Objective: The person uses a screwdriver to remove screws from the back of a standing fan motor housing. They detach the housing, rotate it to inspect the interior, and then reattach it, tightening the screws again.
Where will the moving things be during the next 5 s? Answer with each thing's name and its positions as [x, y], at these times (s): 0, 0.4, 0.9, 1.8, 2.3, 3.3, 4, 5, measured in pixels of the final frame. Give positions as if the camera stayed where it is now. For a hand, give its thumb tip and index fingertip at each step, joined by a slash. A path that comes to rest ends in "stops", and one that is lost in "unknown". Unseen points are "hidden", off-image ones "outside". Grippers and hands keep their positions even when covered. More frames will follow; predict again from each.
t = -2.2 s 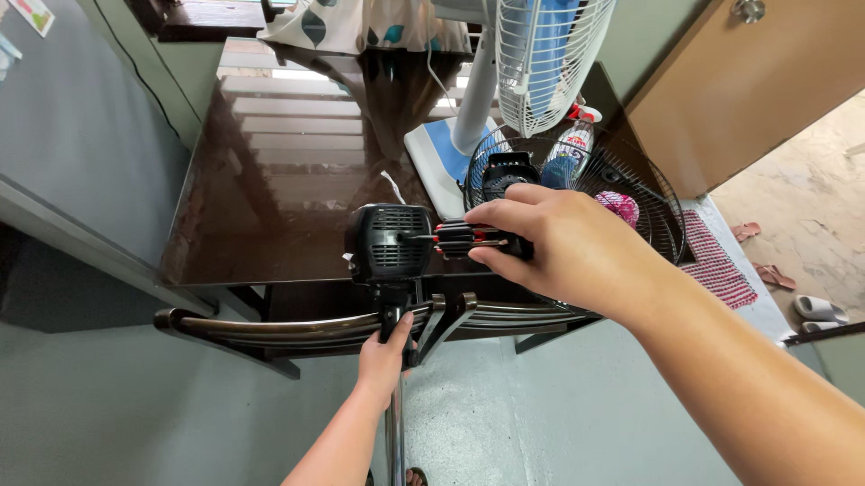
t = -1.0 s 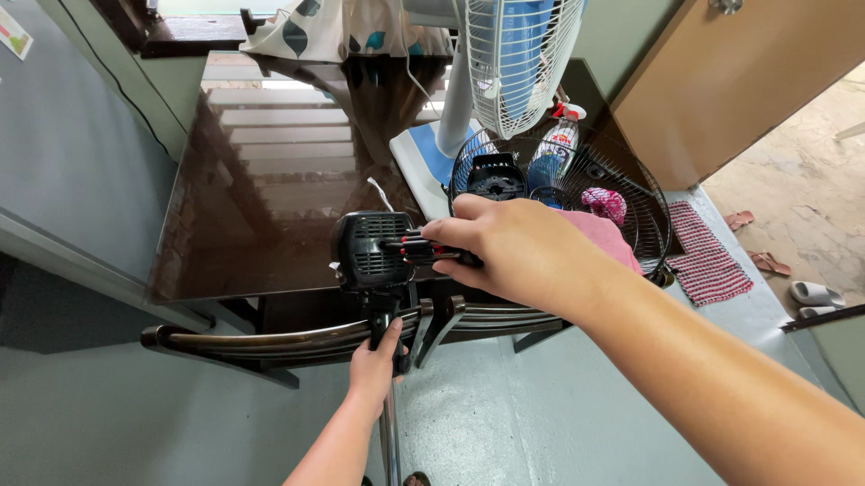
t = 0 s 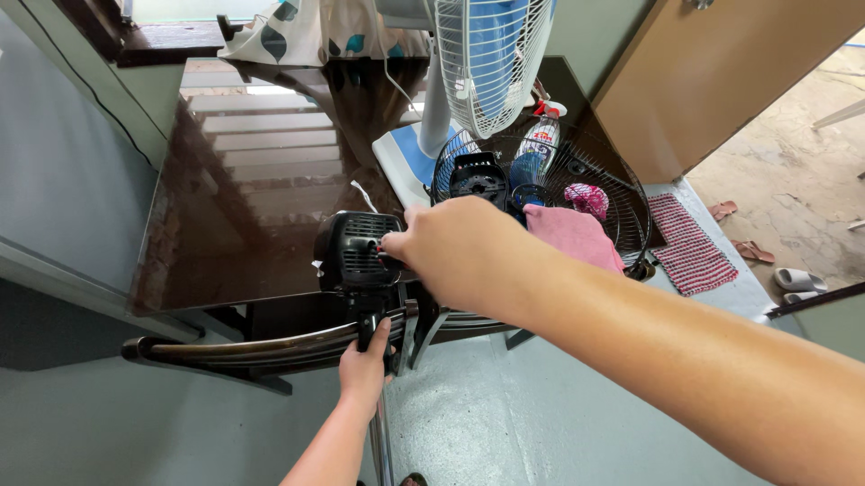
black and red multi-bit screwdriver: [397, 252] [428, 232] [433, 238] [410, 232] [407, 235] [405, 234] [424, 231] hidden
black standing fan with motor housing: [361, 254] [362, 252] [384, 248] [396, 252] [395, 253] [398, 252] [399, 252] [398, 263]
left hand: [387, 322]/[387, 340] [389, 321]/[388, 343] [381, 304]/[336, 291] [410, 290]/[401, 203] stops
right hand: [425, 270]/[407, 256] [422, 245]/[424, 216] [449, 262]/[433, 238] [442, 229]/[430, 227] [440, 238]/[436, 232] [428, 239]/[427, 235] [454, 249]/[436, 222] [426, 261]/[426, 252]

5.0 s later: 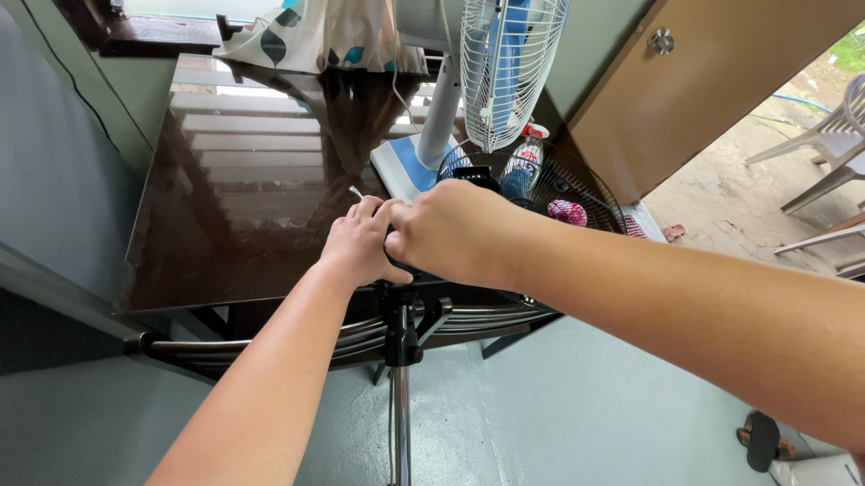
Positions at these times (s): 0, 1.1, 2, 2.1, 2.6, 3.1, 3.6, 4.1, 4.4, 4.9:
black and red multi-bit screwdriver: hidden [415, 226] [439, 233] [439, 235] [433, 210] [423, 215] [415, 215] [420, 218] [423, 219] [427, 222]
right hand: [428, 254]/[428, 246] [426, 234]/[406, 221] [448, 241]/[418, 239] [456, 240]/[421, 241] [450, 228]/[430, 197] [431, 238]/[417, 206] [426, 229]/[432, 196] [438, 242]/[397, 236] [424, 231]/[411, 232] [440, 248]/[423, 215]

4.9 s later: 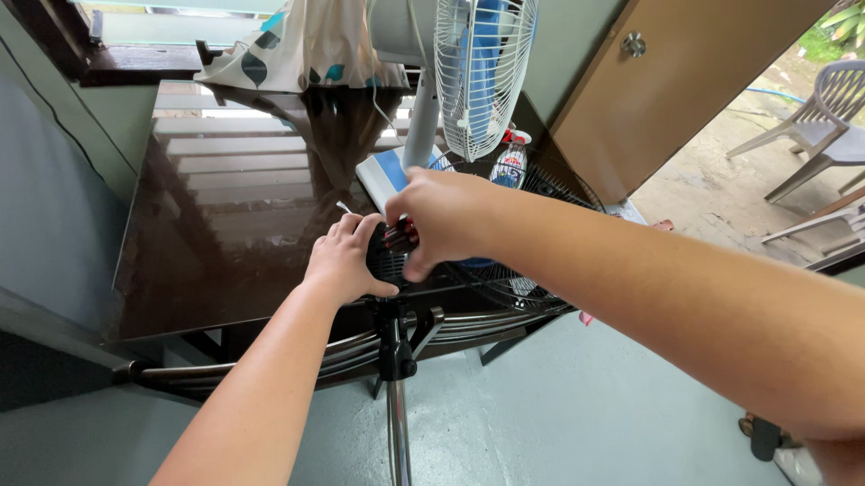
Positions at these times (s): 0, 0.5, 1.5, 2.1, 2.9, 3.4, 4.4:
black standing fan with motor housing: [383, 262] [384, 268] [384, 257] [384, 261] [389, 259] [388, 269] [386, 293]
right hand: [416, 259]/[398, 228] [396, 252]/[388, 244] [419, 236]/[400, 227] [415, 257]/[412, 247] [426, 247]/[402, 235] [402, 252]/[391, 238] [406, 265]/[399, 248]

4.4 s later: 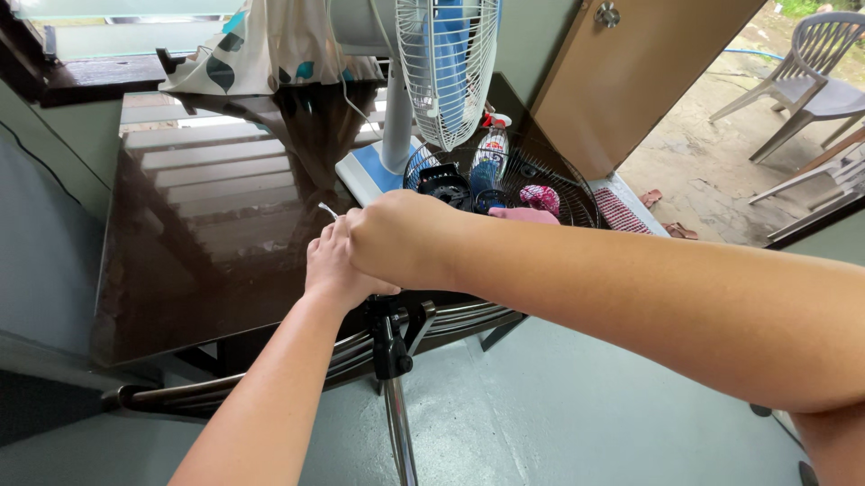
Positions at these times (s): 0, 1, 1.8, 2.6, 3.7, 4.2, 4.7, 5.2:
black and red multi-bit screwdriver: hidden hidden hidden hidden [386, 242] [512, 213] [503, 252] [513, 254]
black standing fan with motor housing: [378, 298] [382, 263] [381, 272] [381, 266] [383, 264] [366, 256] [362, 250] [346, 257]
left hand: [395, 296]/[369, 225] [395, 296]/[371, 220] [391, 295]/[369, 227] [393, 295]/[370, 222] [394, 296]/[375, 225] [367, 299]/[360, 203] [357, 292]/[352, 205] [361, 276]/[280, 249]
right hand: [393, 271]/[385, 254] [403, 242]/[401, 236] [393, 252]/[393, 240] [397, 246]/[389, 235] [400, 249]/[393, 234] [510, 222]/[515, 210] [509, 267]/[514, 247] [417, 314]/[412, 288]

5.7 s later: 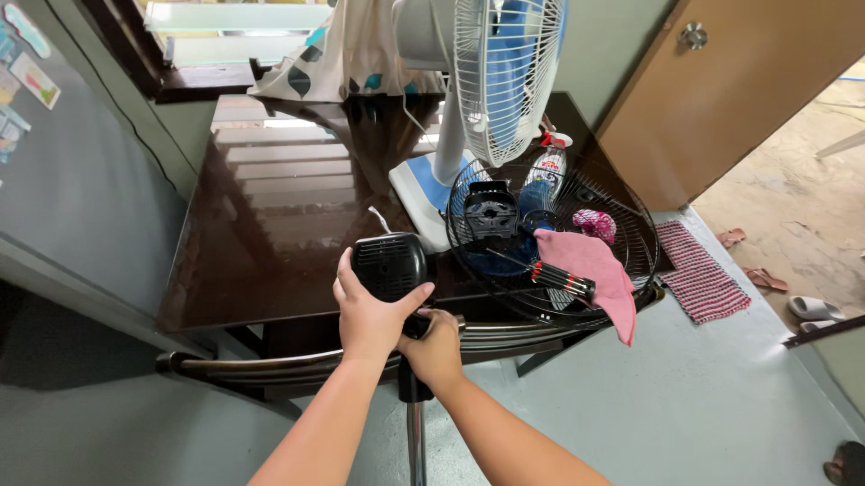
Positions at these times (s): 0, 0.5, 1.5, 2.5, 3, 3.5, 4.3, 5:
black standing fan with motor housing: [392, 270] [376, 312] [398, 404] outside outside outside outside outside
left hand: [428, 286]/[340, 243] [421, 358]/[292, 280] outside/[361, 476] outside outside outside outside outside
right hand: [391, 334]/[418, 310] [378, 367]/[373, 347] [381, 435]/[374, 387] outside outside outside outside outside

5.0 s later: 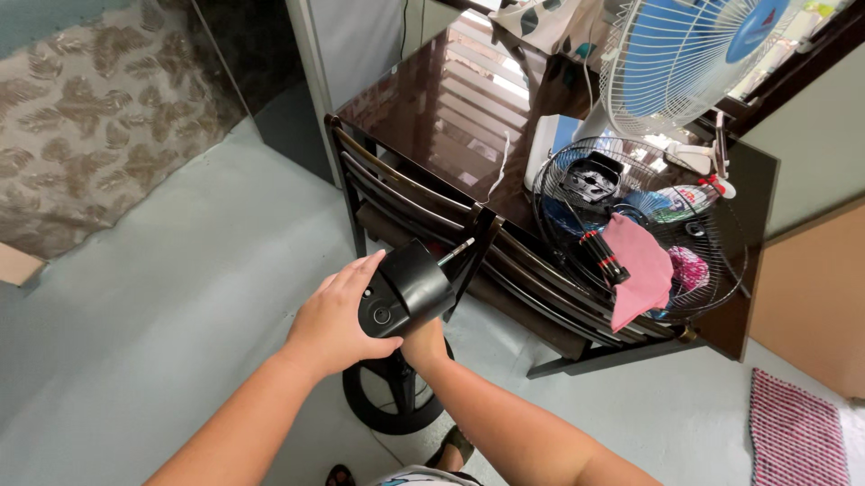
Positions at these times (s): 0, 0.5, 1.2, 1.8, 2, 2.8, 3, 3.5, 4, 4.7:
black plastic motor front cover: [592, 181] [592, 181] [592, 181] [592, 181] [592, 181] [572, 177] [603, 168] [471, 270] [467, 276] [430, 261]
left hand: [394, 344]/[381, 245] [386, 342]/[373, 246] [385, 348]/[376, 251] [389, 340]/[384, 241] [388, 335]/[381, 237] [385, 335]/[376, 241] [378, 338]/[365, 243] [418, 325]/[373, 245] stops
right hand: [388, 304]/[387, 288] [386, 308]/[386, 286] [386, 313]/[386, 292] [610, 189]/[629, 189] [599, 185]/[623, 190] [584, 185]/[597, 189] [611, 182]/[614, 181] [459, 298]/[476, 282] [475, 291]/[489, 244] [453, 232]/[455, 242]

